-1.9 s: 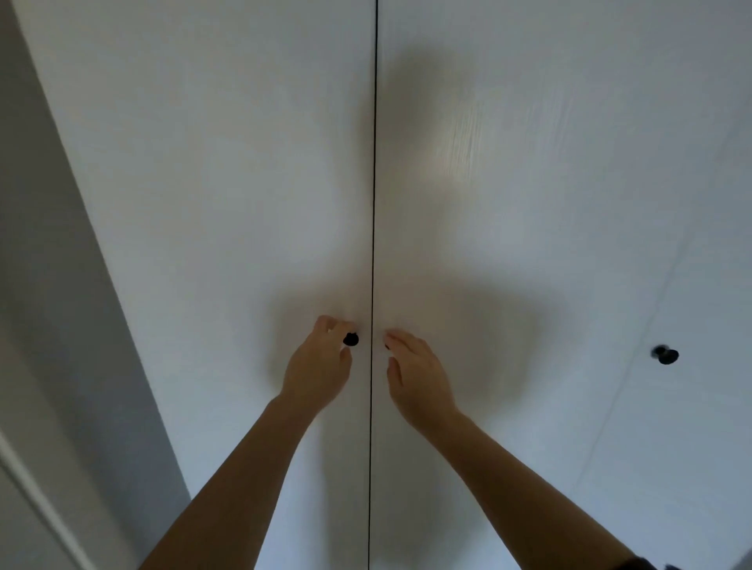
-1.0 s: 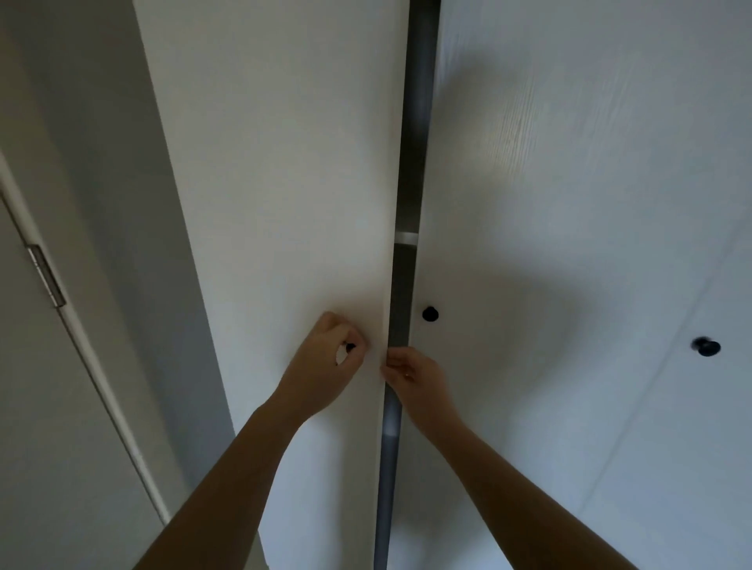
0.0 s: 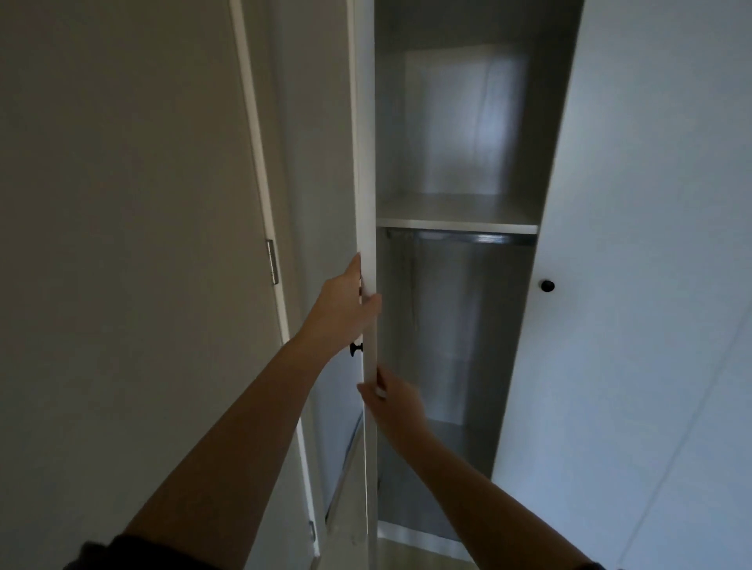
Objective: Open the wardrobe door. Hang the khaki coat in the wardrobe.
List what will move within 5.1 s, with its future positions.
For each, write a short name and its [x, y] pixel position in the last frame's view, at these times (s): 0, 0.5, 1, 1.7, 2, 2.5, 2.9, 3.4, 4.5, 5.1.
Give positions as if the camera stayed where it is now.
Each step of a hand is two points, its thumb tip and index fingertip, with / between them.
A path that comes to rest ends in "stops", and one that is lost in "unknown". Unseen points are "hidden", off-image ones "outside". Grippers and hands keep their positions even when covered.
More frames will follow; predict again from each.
white wardrobe door: [367, 282] [317, 284] [317, 282] [310, 262] [310, 262] hidden hidden hidden hidden hidden
white wardrobe door: [646, 288] [646, 288] [646, 288] [646, 288] [646, 288] [641, 286] [648, 305] outside outside outside
left hand: [377, 293]/[373, 267] [267, 291]/[265, 297] [270, 296]/[256, 262] [437, 339]/[435, 313] [487, 328]/[482, 309] [529, 298]/[529, 303] [561, 337]/[551, 340] outside/[751, 430] outside outside
right hand: [360, 385]/[361, 383] [275, 377]/[288, 369] [285, 386]/[303, 364] [507, 334]/[510, 323] [542, 297]/[543, 282] [552, 291]/[546, 287] [584, 315]/[581, 314] outside outside unknown

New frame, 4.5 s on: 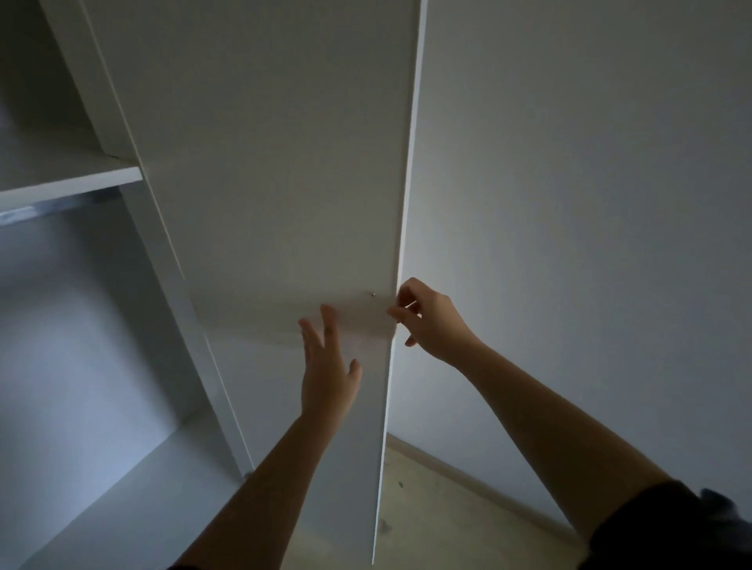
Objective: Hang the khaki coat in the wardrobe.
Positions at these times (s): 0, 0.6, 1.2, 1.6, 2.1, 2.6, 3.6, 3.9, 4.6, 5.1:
white wardrobe door: [288, 259] [375, 416] hidden hidden hidden hidden hidden hidden hidden hidden
left hand: [356, 354]/[320, 305] [559, 505]/[546, 469] outside outside outside outside outside outside outside outside
right hand: [393, 307]/[401, 311] [662, 533]/[660, 532] outside outside unknown

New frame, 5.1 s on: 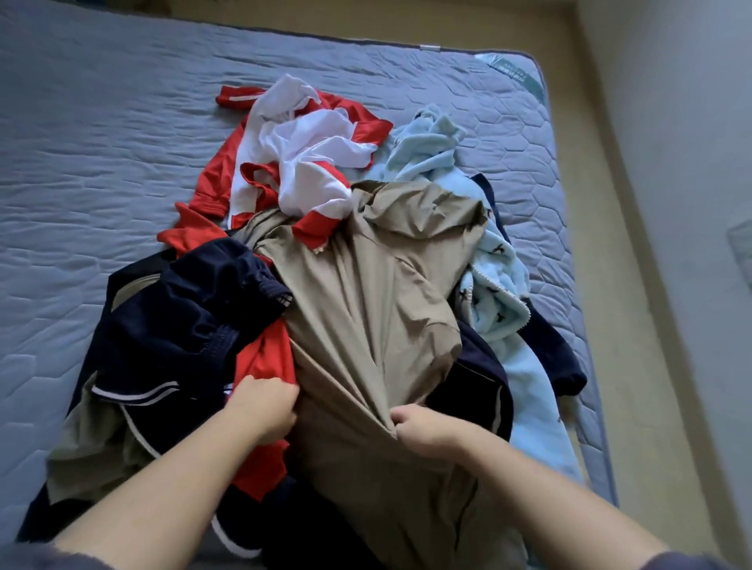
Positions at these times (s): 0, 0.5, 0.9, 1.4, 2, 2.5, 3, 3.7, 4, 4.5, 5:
khaki coat: [376, 347] [384, 359] [376, 359] [399, 343] hidden hidden hidden hidden hidden hidden hidden
left hand: [296, 403]/[289, 399] [359, 374]/[353, 374] [327, 368]/[356, 351] [240, 269]/[269, 251] unknown
right hand: [394, 428]/[390, 434] [424, 412]/[423, 424] [407, 389]/[409, 386] [577, 116]/[584, 122] unknown

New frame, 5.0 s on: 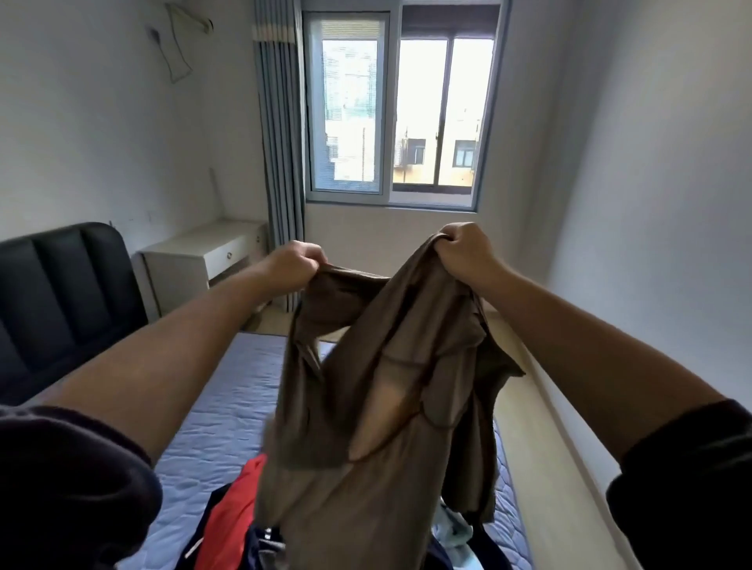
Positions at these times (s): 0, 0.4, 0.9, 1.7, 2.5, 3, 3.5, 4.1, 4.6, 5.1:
khaki coat: [382, 411] [434, 405] [426, 403] [351, 402] [371, 377] [370, 359] [382, 405] [371, 533] [372, 548] [369, 548]
left hand: [311, 272]/[329, 274] [392, 297]/[411, 290] [386, 244]/[394, 249] [304, 310]/[318, 296] [281, 194]/[291, 205] [313, 180]/[325, 194] [353, 269]/[355, 281] [345, 538]/[340, 542] outside outside
right hand: [438, 237]/[433, 252] [430, 252]/[419, 259] [434, 291]/[437, 302] [410, 257]/[400, 260] [444, 356]/[444, 351] [435, 179]/[424, 184] [417, 260]/[414, 269] [396, 521]/[399, 510] outside outside

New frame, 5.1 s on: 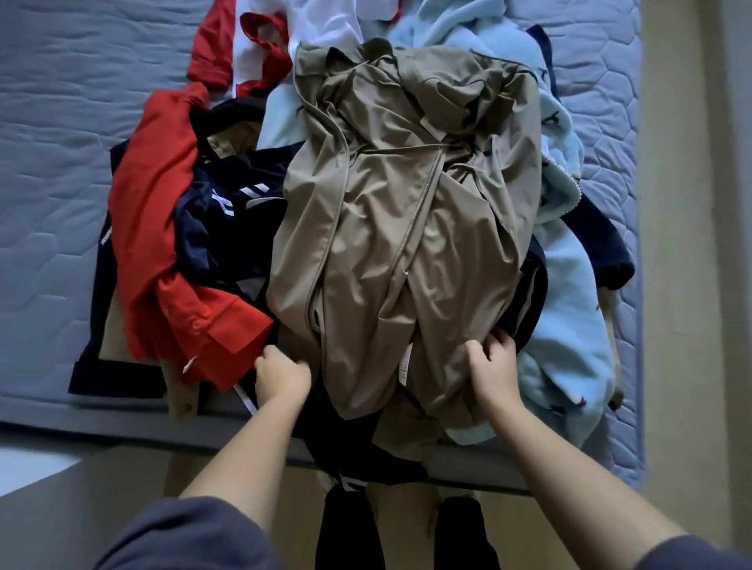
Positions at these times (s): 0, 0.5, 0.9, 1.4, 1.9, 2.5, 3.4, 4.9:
khaki coat: [399, 229] [404, 236] [428, 237] [417, 237] [410, 222] [409, 216] [416, 226] [443, 227]
left hand: [298, 361]/[278, 357] [319, 374]/[327, 367] [343, 386]/[352, 371] [326, 385]/[336, 377] [375, 377]/[392, 368] [446, 339]/[428, 329] [454, 352]/[450, 356] [464, 340]/[471, 378]
right hand: [471, 337]/[475, 327] [479, 365]/[475, 375] [563, 395]/[552, 394] [448, 338]/[457, 330] [464, 329]/[473, 318] [440, 375]/[455, 365] [472, 475]/[456, 473] [494, 501]/[493, 514]

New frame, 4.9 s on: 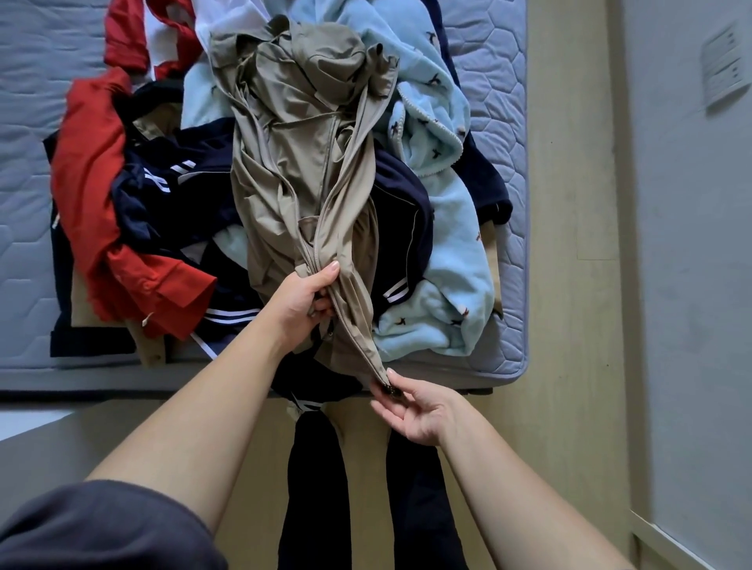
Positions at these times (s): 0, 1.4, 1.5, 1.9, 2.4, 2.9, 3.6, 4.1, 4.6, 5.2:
khaki coat: [311, 182] [290, 174] [288, 173] [283, 175] [285, 177] [293, 178] [287, 180] [289, 182] [289, 193] [288, 202]
left hand: [339, 265]/[334, 286] [328, 276]/[327, 278] [325, 276]/[324, 281] [321, 280]/[321, 272] [325, 289]/[325, 282] [336, 314]/[337, 314] [334, 314]/[312, 322] [327, 327]/[315, 339] [325, 358]/[325, 357] [310, 371]/[302, 379]
right hand: [376, 374]/[374, 382] [349, 300]/[351, 280] [344, 301]/[347, 283] [339, 301]/[344, 282] [344, 302]/[350, 284] [349, 313]/[354, 311] [340, 324]/[354, 350] [340, 325]/[338, 334] [336, 336]/[328, 352] [320, 305]/[311, 317]

